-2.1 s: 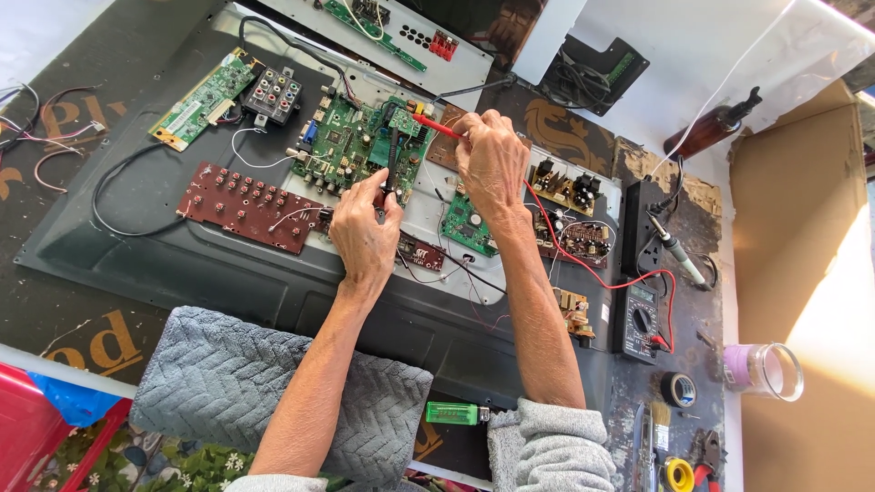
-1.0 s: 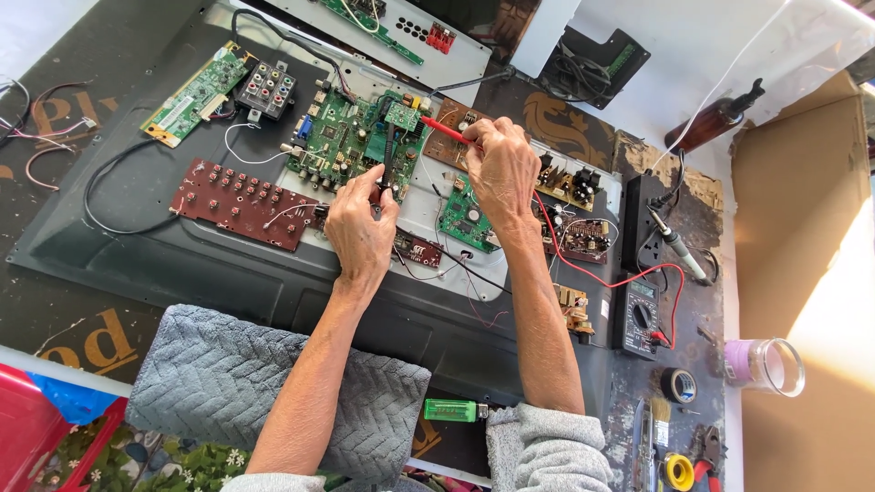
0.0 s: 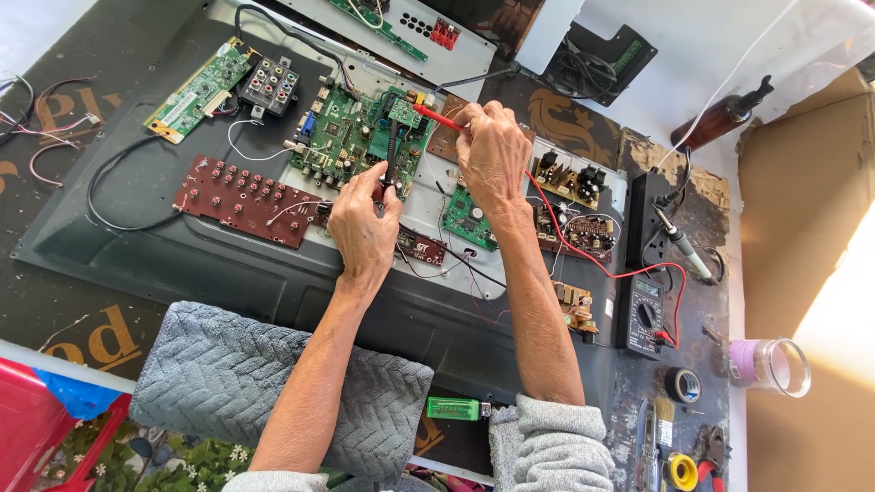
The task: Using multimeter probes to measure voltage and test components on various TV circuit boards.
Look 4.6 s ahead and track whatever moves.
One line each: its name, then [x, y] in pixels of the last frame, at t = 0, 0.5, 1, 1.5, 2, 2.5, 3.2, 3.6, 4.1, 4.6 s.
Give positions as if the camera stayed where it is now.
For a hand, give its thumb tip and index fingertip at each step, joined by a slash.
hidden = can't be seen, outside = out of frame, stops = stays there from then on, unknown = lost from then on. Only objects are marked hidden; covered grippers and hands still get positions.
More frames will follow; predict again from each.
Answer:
red multimeter probe: [443, 120] [442, 123] [442, 121] [445, 115] [455, 110] [456, 113] [444, 114] [441, 120] [438, 120] [405, 125]
right hand: [466, 134]/[459, 129] [461, 136]/[457, 129] [457, 130]/[457, 124] [460, 126]/[460, 121] [472, 115]/[470, 117] [470, 121]/[470, 121] [460, 124]/[460, 122] [458, 127]/[457, 126] [457, 132]/[456, 129] [428, 136]/[425, 129]

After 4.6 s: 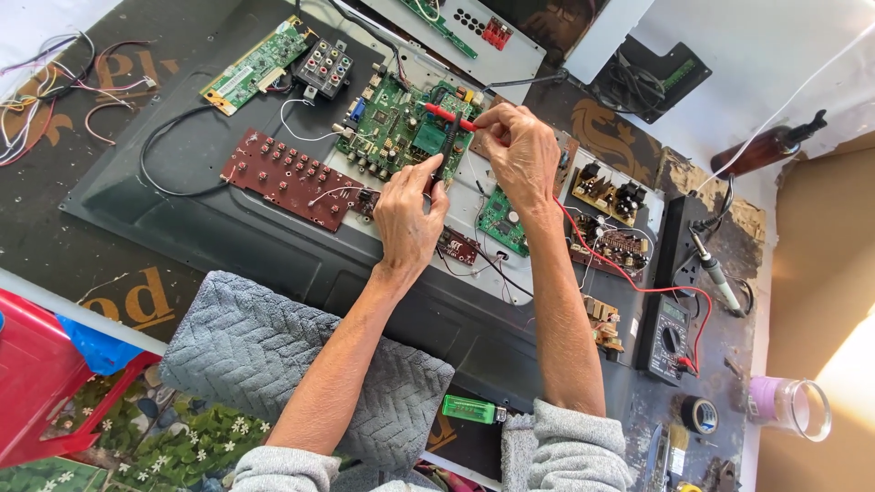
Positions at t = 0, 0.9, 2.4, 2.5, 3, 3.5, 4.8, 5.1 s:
red multimeter probe: [458, 122] [427, 139] [465, 157] [472, 164] [426, 178] [512, 170] [556, 212] [548, 213]
black multimeter probe: [448, 148] [471, 149] [448, 154] [458, 159] [477, 163] [462, 166] [486, 205] [483, 205]
left hand: [438, 185]/[441, 158] [449, 190]/[459, 165] [440, 186]/[444, 161] [446, 189]/[452, 166] [462, 195]/[471, 171] [451, 193]/[459, 169] [464, 214]/[476, 208] [461, 215]/[475, 208]
right hand: [479, 135]/[478, 128] [445, 150]/[444, 141] [482, 172]/[479, 166] [489, 179]/[487, 173] [467, 194]/[469, 186] [524, 185]/[524, 179] [572, 219]/[569, 215] [566, 219]/[562, 215]

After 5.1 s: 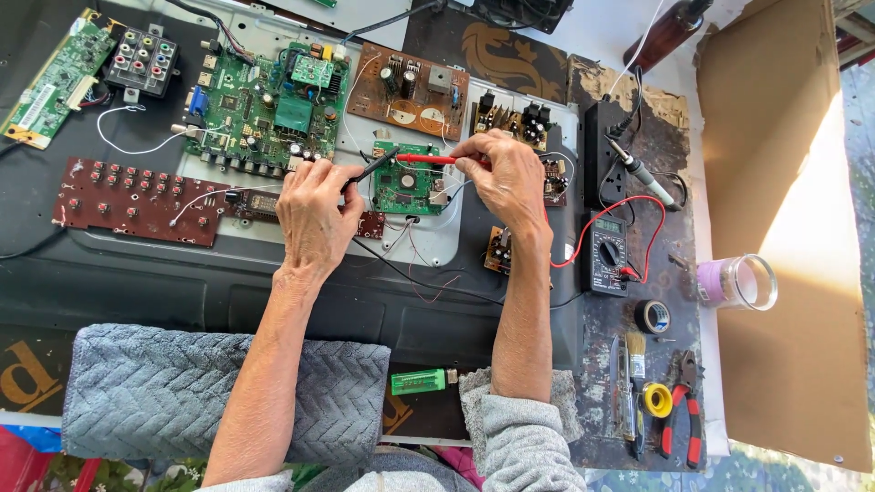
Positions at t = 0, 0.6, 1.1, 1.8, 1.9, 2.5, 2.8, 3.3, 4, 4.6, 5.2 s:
red multimeter probe: [436, 160] [472, 132] [479, 134] [490, 124] [491, 124] [488, 126] [489, 130] [492, 129] [493, 123] [455, 162] [451, 162]
right hand: [456, 161]/[452, 158] [492, 143]/[488, 139] [498, 142]/[495, 138] [503, 141]/[505, 139] [504, 140]/[506, 137] [501, 138]/[502, 135] [501, 141]/[503, 139] [502, 142]/[503, 139] [506, 139]/[508, 135] [473, 167]/[468, 161] [470, 169]/[467, 164]

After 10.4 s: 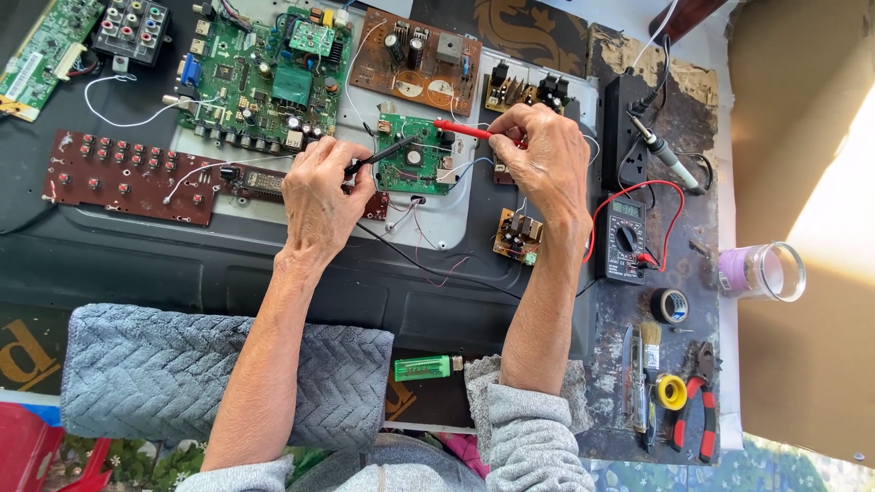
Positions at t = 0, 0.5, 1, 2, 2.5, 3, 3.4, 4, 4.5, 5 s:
red multimeter probe: [470, 131] [459, 135] [455, 134] [452, 134] [454, 135] [478, 130] [482, 137] [463, 148] [466, 146] [471, 145]
right hand: [493, 140]/[489, 135] [481, 144]/[478, 138] [476, 141]/[474, 137] [473, 142]/[472, 138] [473, 145]/[472, 141] [498, 140]/[498, 136] [505, 147]/[502, 142] [485, 157]/[483, 150] [487, 154]/[485, 148] [491, 153]/[489, 149]

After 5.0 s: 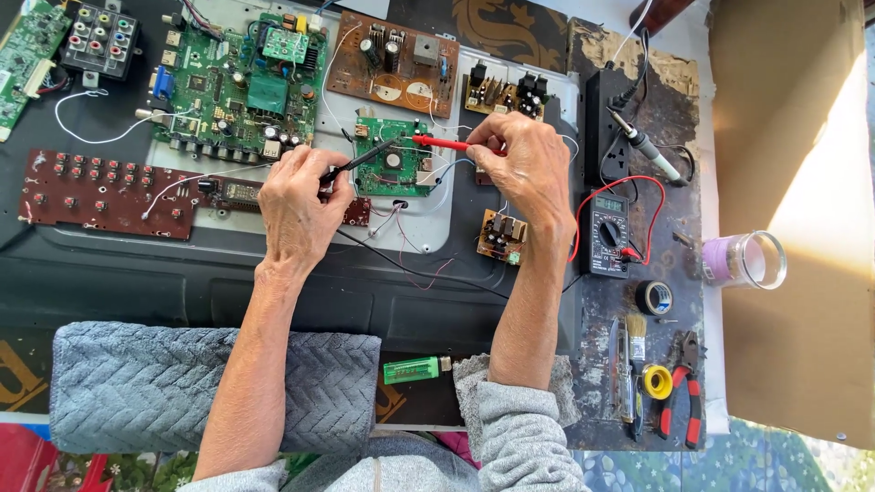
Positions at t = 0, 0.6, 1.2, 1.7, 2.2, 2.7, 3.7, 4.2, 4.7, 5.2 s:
red multimeter probe: [450, 145] [456, 152] [452, 156] [453, 156] [474, 105] [407, 115] [442, 129] [701, 151] [855, 165] [638, 212]
black multimeter probe: [360, 160] [362, 167] [362, 170] [360, 170] [341, 142] [337, 141] [390, 198] hidden hidden hidden
left hand: [341, 173]/[344, 166] [344, 179]/[348, 172] [343, 182]/[348, 176] [341, 181]/[346, 174] [327, 169]/[328, 142] [346, 181]/[344, 149] [343, 187]/[339, 139] [338, 175]/[345, 145] stops
right hand: [470, 152]/[468, 148] [481, 159]/[477, 154] [474, 163]/[469, 159] [477, 162]/[472, 159] [495, 126]/[493, 122] [447, 146]/[449, 131] [465, 193]/[472, 184] [819, 152]/[800, 116] [804, 177]/[813, 171] [643, 224]/[646, 219]

